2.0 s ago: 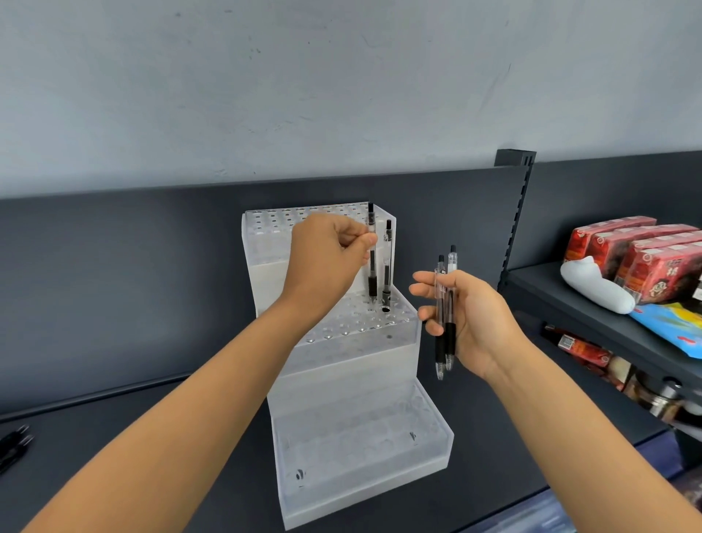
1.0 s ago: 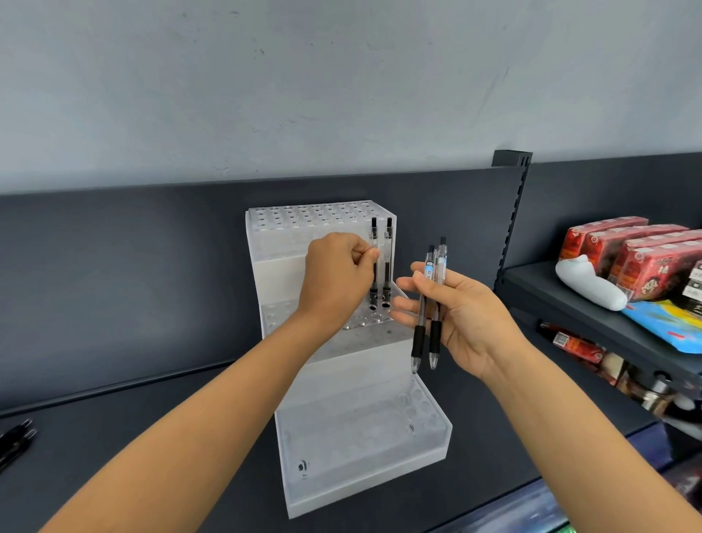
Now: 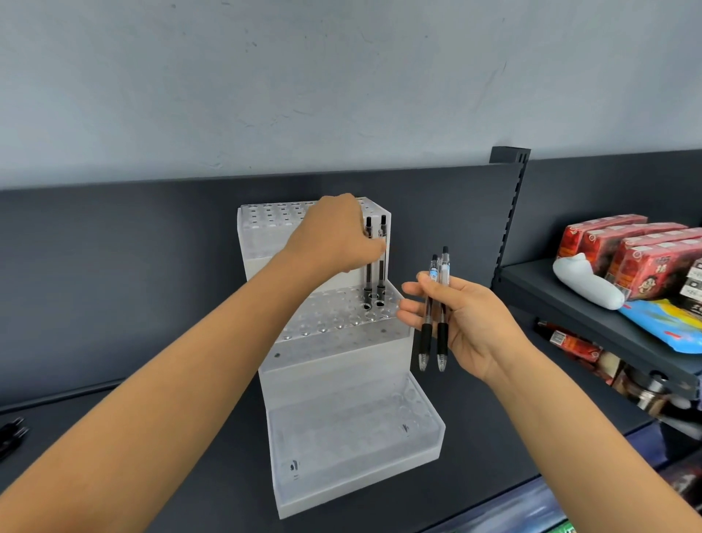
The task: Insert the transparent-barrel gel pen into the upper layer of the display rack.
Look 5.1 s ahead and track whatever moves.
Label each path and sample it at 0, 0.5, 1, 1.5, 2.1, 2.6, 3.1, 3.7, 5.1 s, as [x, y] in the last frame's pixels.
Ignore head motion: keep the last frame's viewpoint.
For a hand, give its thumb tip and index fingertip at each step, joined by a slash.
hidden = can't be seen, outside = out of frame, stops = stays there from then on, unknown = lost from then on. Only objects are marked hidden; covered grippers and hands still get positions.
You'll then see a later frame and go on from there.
clear gel pen with black grip: [429, 312] [424, 317] [403, 300] [347, 240] [350, 263] [355, 262] stops
clear gel pen with black grip: [444, 308] [439, 313] [420, 294] [430, 296] [432, 300] [417, 300] [377, 260] [337, 268] hidden
left hand: [380, 238]/[358, 254] [377, 241]/[355, 255] [424, 277]/[406, 284] [355, 228]/[352, 225] [348, 255]/[341, 263] [349, 255]/[342, 276] [388, 287]/[377, 272] [350, 280]/[336, 280] outside
right hand: [416, 275]/[406, 281] [413, 282]/[401, 289] [409, 259]/[385, 260] [413, 262]/[400, 257] [415, 267]/[404, 260] [415, 274]/[387, 266] [370, 246]/[384, 234] [401, 267]/[398, 257] outside

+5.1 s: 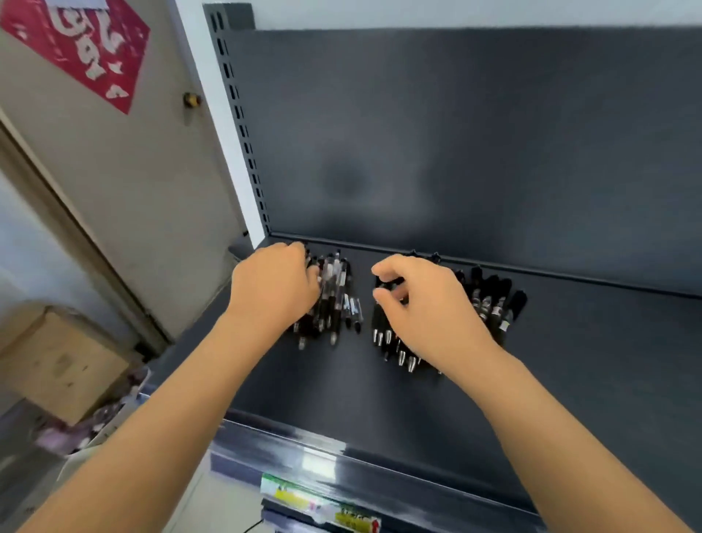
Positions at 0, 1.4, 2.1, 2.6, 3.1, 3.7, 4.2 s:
left hand: [312, 256]/[296, 261] [302, 218]/[298, 225] outside outside outside outside outside
right hand: [377, 288]/[370, 269] [346, 246]/[349, 264] outside unknown

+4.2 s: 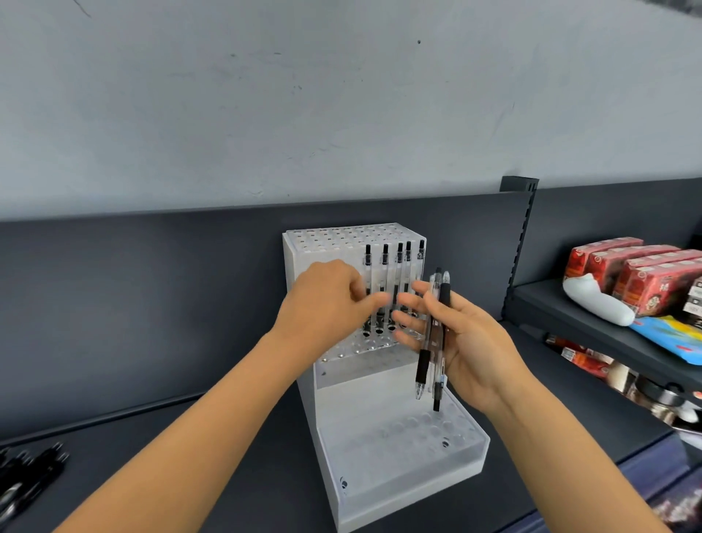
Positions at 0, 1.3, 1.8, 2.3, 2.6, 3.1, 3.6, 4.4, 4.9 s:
clear gel pen with black grip: [429, 333] [352, 270] [356, 291] stops
clear gel pen with black grip: [441, 342] [428, 332] [421, 338] [399, 281] [356, 268] [334, 273] [338, 293] hidden hidden
left hand: [392, 293]/[360, 309] [368, 274]/[354, 278] [369, 308]/[338, 311] [369, 302]/[373, 307] [345, 255]/[347, 254] [332, 254]/[335, 250] [340, 280]/[339, 281] outside outside
right hand: [422, 293]/[407, 284] [416, 283]/[398, 282] [416, 295]/[392, 297] [419, 259]/[419, 271] [383, 296]/[385, 290] [403, 298]/[407, 281] [398, 310]/[398, 297] [76, 497]/[71, 452] outside

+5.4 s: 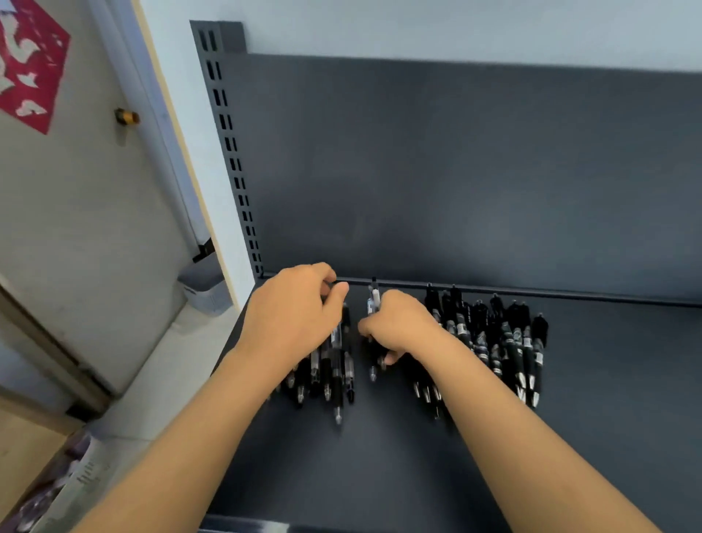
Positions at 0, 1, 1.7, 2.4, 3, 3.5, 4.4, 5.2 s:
clear gel pen with black grip: [374, 327] outside outside outside outside outside outside outside
left hand: [343, 277]/[335, 277] outside outside outside outside outside outside outside
right hand: [362, 325]/[377, 329] outside outside outside outside outside outside outside

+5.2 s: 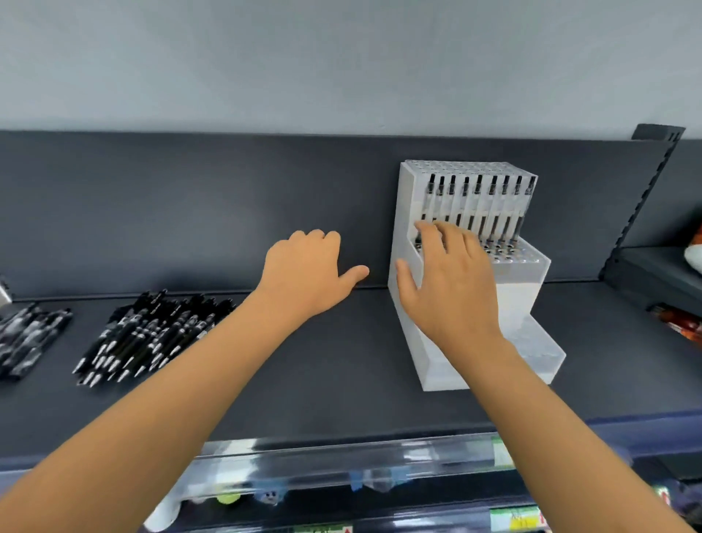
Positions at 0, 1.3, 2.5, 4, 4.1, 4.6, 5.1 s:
clear gel pen with black grip: hidden hidden [242, 266] [531, 225] [531, 194] [571, 198] [565, 168]
clear gel pen with black grip: hidden hidden [255, 260] [569, 226] [586, 220] [607, 208] [632, 204]
clear gel pen with black grip: hidden hidden [257, 297] [571, 255] [584, 247] [616, 237] [614, 243]
left hand: [367, 261]/[332, 243] outside [248, 204]/[258, 220] [560, 230]/[560, 220] [549, 198]/[553, 188] [558, 200]/[576, 196] [569, 153]/[548, 142]
right hand: [405, 263]/[421, 234] [23, 342]/[35, 344] [238, 239]/[223, 251] [551, 203]/[520, 211] [566, 197]/[537, 205] [597, 174]/[556, 209] [571, 200]/[573, 193]

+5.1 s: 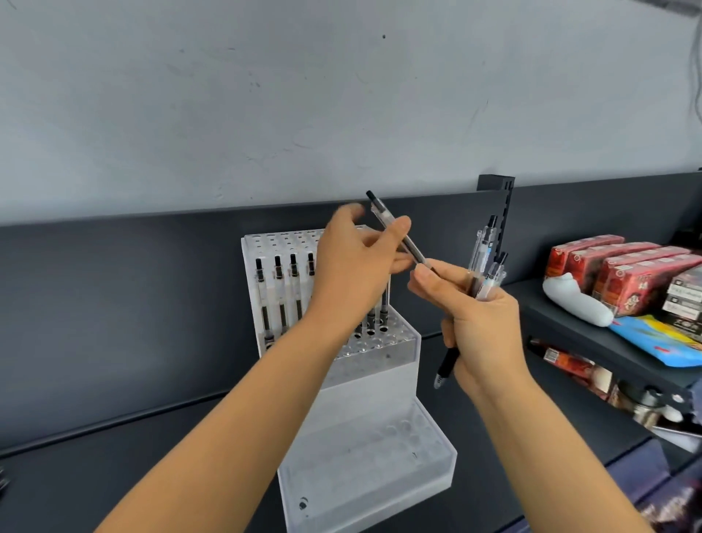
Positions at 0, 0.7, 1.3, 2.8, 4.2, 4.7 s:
clear gel pen with black grip: [405, 240] [393, 291] hidden [386, 291] [386, 291] hidden
clear gel pen with black grip: [477, 275] [485, 320] [429, 290] [375, 293] [362, 303] hidden
clear gel pen with black grip: [471, 321] [491, 359] [457, 332] [421, 306] hidden hidden
left hand: [404, 222]/[385, 209] [402, 279]/[383, 307] [425, 294]/[427, 291] [381, 300]/[381, 306] [203, 389]/[179, 387] outside
right hand: [418, 275]/[420, 266] [470, 296]/[448, 294] [419, 263]/[389, 266] [412, 270]/[430, 265] [262, 401]/[257, 352] outside

